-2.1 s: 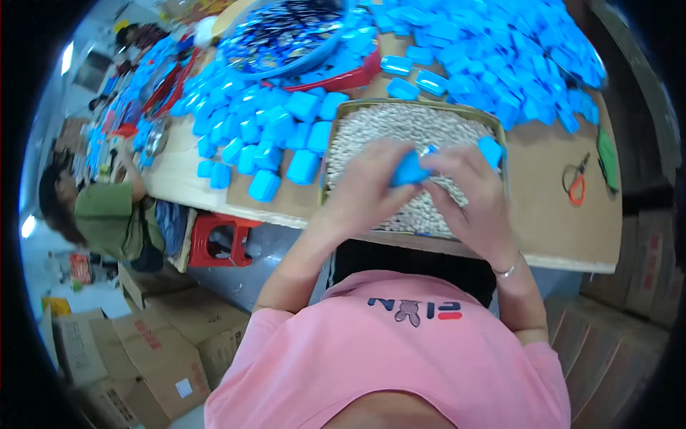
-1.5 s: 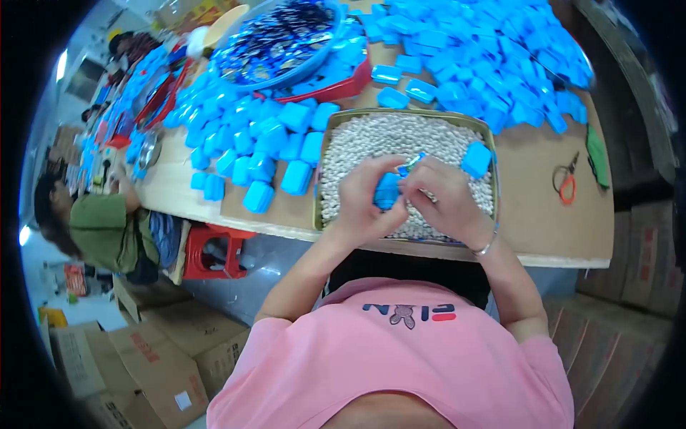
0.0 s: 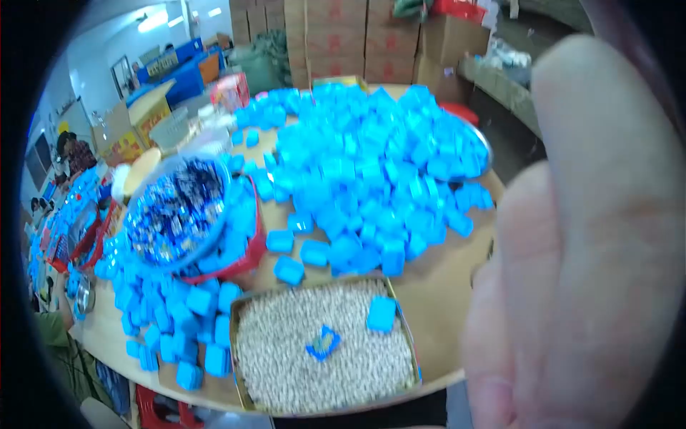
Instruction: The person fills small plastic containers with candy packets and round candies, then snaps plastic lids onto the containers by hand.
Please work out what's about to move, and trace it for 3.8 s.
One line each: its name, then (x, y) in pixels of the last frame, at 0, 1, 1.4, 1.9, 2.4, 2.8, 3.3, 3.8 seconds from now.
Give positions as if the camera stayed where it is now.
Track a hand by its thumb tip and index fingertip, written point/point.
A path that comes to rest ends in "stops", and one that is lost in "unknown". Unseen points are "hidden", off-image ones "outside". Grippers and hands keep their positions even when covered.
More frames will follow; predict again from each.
small blue plastic container: hidden hidden hidden (423, 225) (426, 259) (390, 290) (349, 351) (321, 380)
empty blue plastic container: hidden hidden hidden hidden (423, 255) (381, 287) (271, 337) (261, 328)
nested blue plastic containers: hidden hidden (391, 257) (391, 257) (411, 275) (407, 295) stops
left hand: (104, 234)/(92, 214) (117, 317)/(93, 276) (147, 397)/(108, 349) (270, 382)/(235, 335) (327, 369)/(327, 343) (339, 349)/(341, 325) (263, 343)/(265, 321) (295, 389)/(296, 374)

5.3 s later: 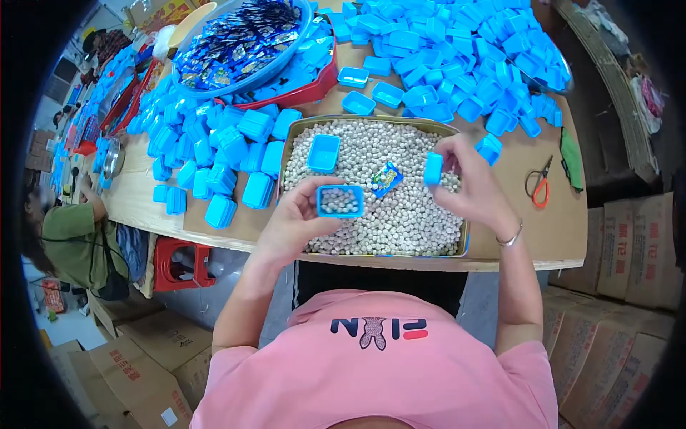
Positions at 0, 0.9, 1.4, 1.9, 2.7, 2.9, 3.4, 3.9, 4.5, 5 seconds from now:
shallow blue plastic container: (433, 168) (370, 200) (360, 198) (308, 163) (308, 160) (299, 159) (351, 171) (356, 184) (354, 173) (332, 183)
small blue plastic container: (340, 201) (368, 206) (358, 204) (308, 169) (306, 164) (299, 163) (351, 176) (356, 189) (354, 179) (331, 186)
blue candy packet: hidden hidden hidden hidden (275, 25) (344, 96) (400, 174) (360, 182) (358, 166) (332, 181)
left hand: (338, 219)/(338, 181) (367, 228)/(369, 181) (360, 214)/(364, 183) (307, 174)/(307, 149) (305, 169)/(305, 144) (300, 165)/(297, 139) (359, 190)/(347, 155) (362, 197)/(355, 163) (335, 161)/(348, 152) (340, 179)/(338, 162)
right hand: (443, 188)/(434, 154) (387, 215)/(366, 181) (367, 213)/(348, 182) (336, 76)/(332, 74) (287, 23)/(292, 24) (361, 94)/(362, 91) (389, 152)/(383, 148) (384, 155)/(377, 143) (381, 164)/(380, 153) (327, 49)/(323, 48)

